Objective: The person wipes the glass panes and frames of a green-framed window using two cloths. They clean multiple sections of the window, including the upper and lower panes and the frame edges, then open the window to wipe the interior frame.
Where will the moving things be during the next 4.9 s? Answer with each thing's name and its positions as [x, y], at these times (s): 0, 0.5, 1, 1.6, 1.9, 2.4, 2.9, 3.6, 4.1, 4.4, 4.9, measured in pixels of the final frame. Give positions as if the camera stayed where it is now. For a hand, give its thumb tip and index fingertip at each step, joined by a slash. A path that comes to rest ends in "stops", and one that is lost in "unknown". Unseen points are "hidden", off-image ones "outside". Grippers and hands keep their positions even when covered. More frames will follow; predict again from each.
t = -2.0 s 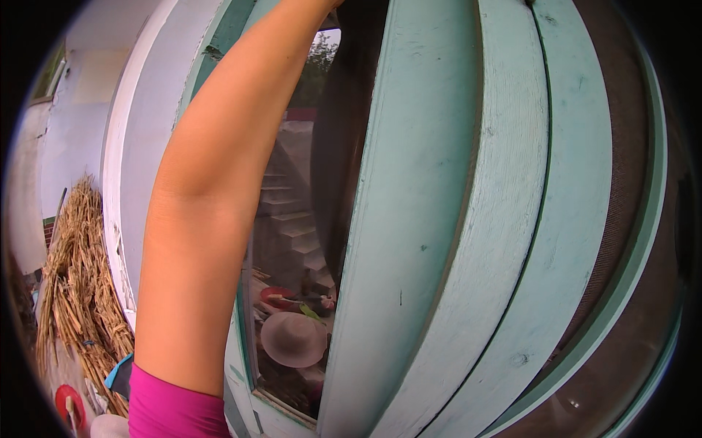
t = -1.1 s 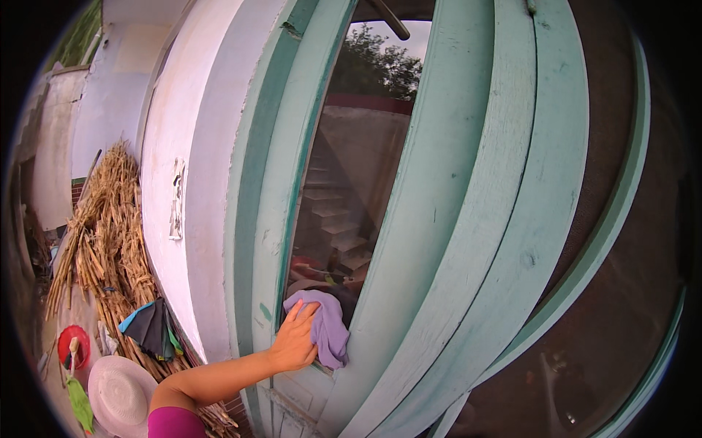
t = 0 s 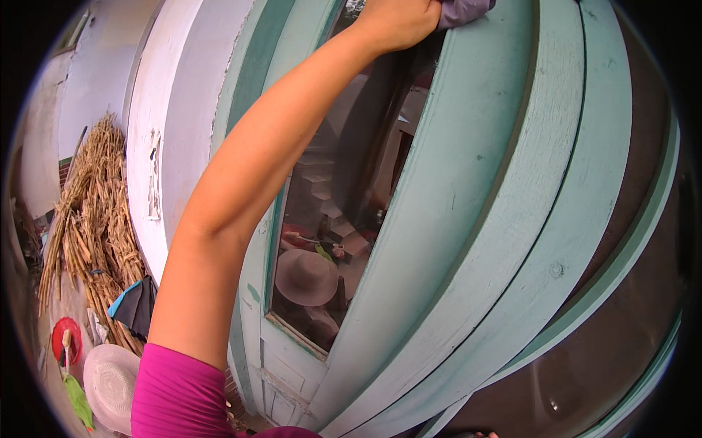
purple cloth: [463, 11] [314, 324] outside [341, 224] [395, 4] [382, 137] [348, 211] [292, 280] [322, 356] [312, 285] [287, 378]
left hand: outside [294, 336]/[305, 329] outside [315, 241]/[327, 235] outside [393, 181]/[413, 142] [332, 230]/[363, 220] [278, 301]/[301, 282] [312, 369]/[324, 354] [297, 295]/[314, 264] [286, 370]/[304, 369]
right hand: outside/[480, 434] outside/[478, 427] outside outside outside outside outside outside outside outside outside

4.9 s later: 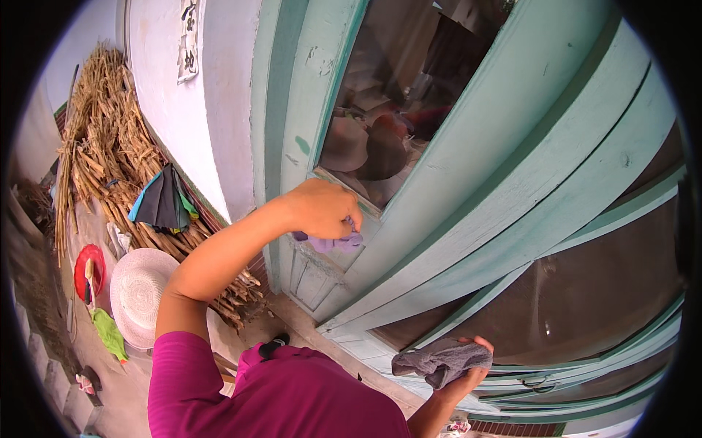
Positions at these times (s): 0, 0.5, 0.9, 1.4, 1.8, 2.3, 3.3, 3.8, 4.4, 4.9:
purple cloth: [335, 240] [444, 35] [370, 161] outside [445, 40] [448, 14] hidden hidden [368, 145] [349, 169]
grey cloth: [442, 361] [437, 367] [443, 363] [431, 362] [442, 357] [447, 348] hidden hidden [473, 335] [442, 351]
left hand: [334, 230]/[352, 230] [436, 69]/[470, 44] [340, 153]/[381, 167] [460, 25]/[505, 9] [404, 39]/[448, 47] [439, 57]/[472, 35] unknown
right hand: [479, 360]/[478, 341] [475, 363]/[473, 344] [477, 361]/[475, 343] [465, 361]/[466, 343] [471, 355]/[474, 338] [469, 351]/[465, 334] [502, 355]/[499, 337] [487, 351]/[485, 332] [490, 344]/[485, 321] [477, 355]/[474, 336]

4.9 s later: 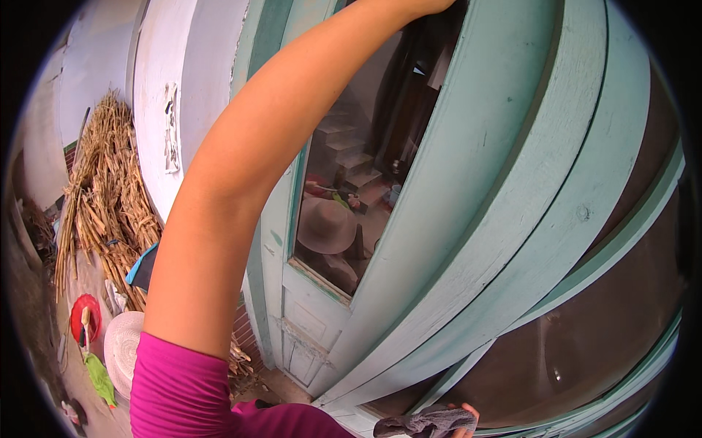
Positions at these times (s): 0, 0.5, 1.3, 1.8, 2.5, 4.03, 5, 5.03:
purple cloth: [318, 260] [307, 279] [285, 259] [330, 311] [351, 391] [441, 387] [473, 361] [470, 359]
grey cloth: [428, 423] [425, 416] [426, 431] outside outside hidden hidden hidden
left hand: outside [289, 289]/[309, 289] [279, 276]/[296, 263] [311, 320]/[330, 307] [338, 409]/[342, 410] [421, 400]/[445, 401] [457, 368]/[475, 376] [455, 368]/[473, 376]
right hand: [464, 423]/[462, 405] [462, 411]/[462, 391] [458, 426]/[456, 407] outside/[447, 428] outside/[447, 423] unknown

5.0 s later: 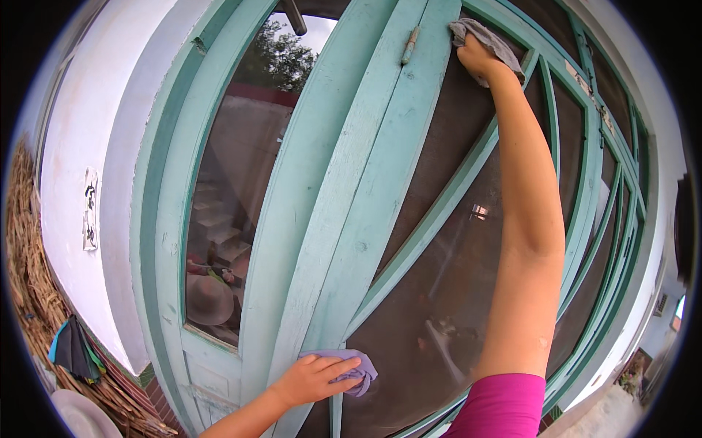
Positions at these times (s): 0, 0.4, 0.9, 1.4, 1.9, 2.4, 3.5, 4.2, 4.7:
purple cloth: [350, 370] [346, 370] [348, 371] [341, 372] [300, 406] [252, 423] outside outside outside
grey cloth: [486, 42] [486, 118] [474, 149] [514, 126] [395, 288] [419, 114] [588, 212] [498, 369] [476, 390]
left hand: [342, 380]/[358, 381] [336, 381]/[352, 382] [336, 384]/[353, 382] [332, 385]/[351, 383] [282, 415]/[301, 406] [238, 434]/[248, 422] outside outside outside
right hand: [466, 51]/[463, 37] [468, 110]/[460, 99] [449, 148]/[448, 138] [498, 119]/[501, 101] [367, 295]/[372, 277] [407, 123]/[416, 104] [552, 174]/[559, 156] [487, 371]/[481, 359] [460, 394]/[461, 376]

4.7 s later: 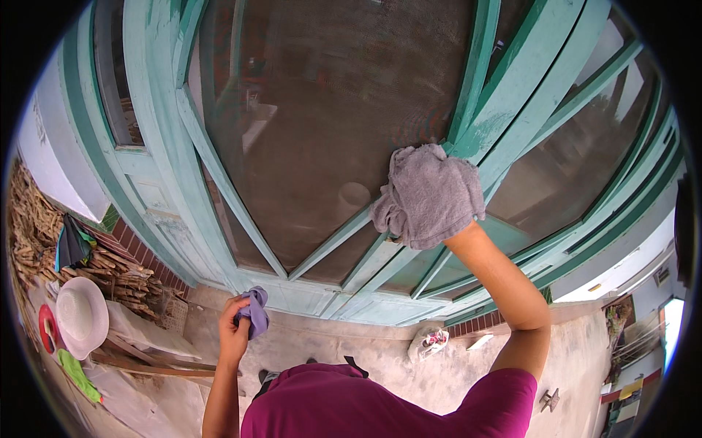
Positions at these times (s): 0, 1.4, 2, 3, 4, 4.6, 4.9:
purple cloth: [254, 311] [193, 363] [179, 366] [179, 384] [251, 379] [123, 417] [142, 428]
grey cloth: [428, 197] [311, 282] [211, 190] [285, 307] [304, 325] [225, 269] [255, 281]
left hand: [244, 319]/[250, 302] [187, 369]/[185, 355] [174, 369]/[172, 356] [171, 383]/[170, 369] [247, 382]/[246, 356] [108, 403]/[115, 405] [131, 420]/[129, 412]
right hand: [403, 196]/[406, 167] [298, 280]/[301, 276] [199, 189]/[214, 164] [286, 303]/[294, 292] [307, 309]/[302, 312] [233, 260]/[245, 259] [258, 286]/[253, 278]

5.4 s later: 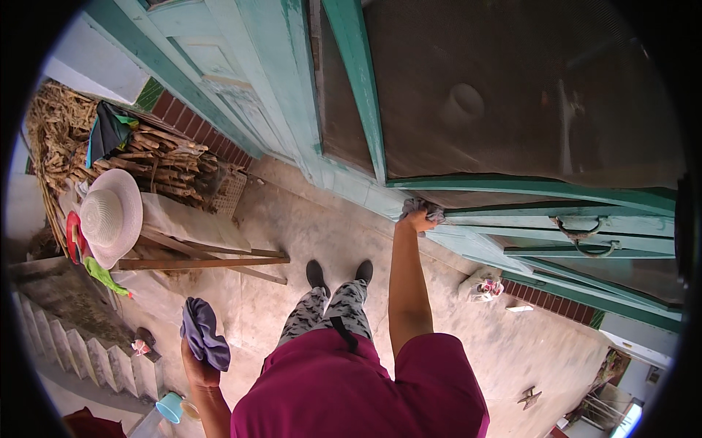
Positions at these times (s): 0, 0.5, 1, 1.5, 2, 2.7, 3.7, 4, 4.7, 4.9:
purple cloth: [204, 333] [215, 316] [330, 287] [495, 227] [492, 210] [483, 190] [481, 190] [484, 186] [481, 189] [479, 190]
grey cloth: [421, 210] [432, 219] [475, 227] [506, 233] [642, 242] [601, 212] hidden hidden hidden hidden
left hand: [184, 328]/[193, 312] [181, 301]/[204, 293] [339, 268]/[343, 242] [505, 207]/[508, 169] [501, 189]/[495, 157] [488, 170]/[487, 151] [493, 174]/[491, 154] [493, 171]/[490, 152] [490, 174]/[487, 153] [488, 173]/[485, 153]
right hand: [424, 208]/[435, 214] [440, 218]/[445, 223] [470, 227]/[492, 224] [506, 250]/[522, 232] [617, 242]/[639, 235] [583, 223]/[616, 212] unknown

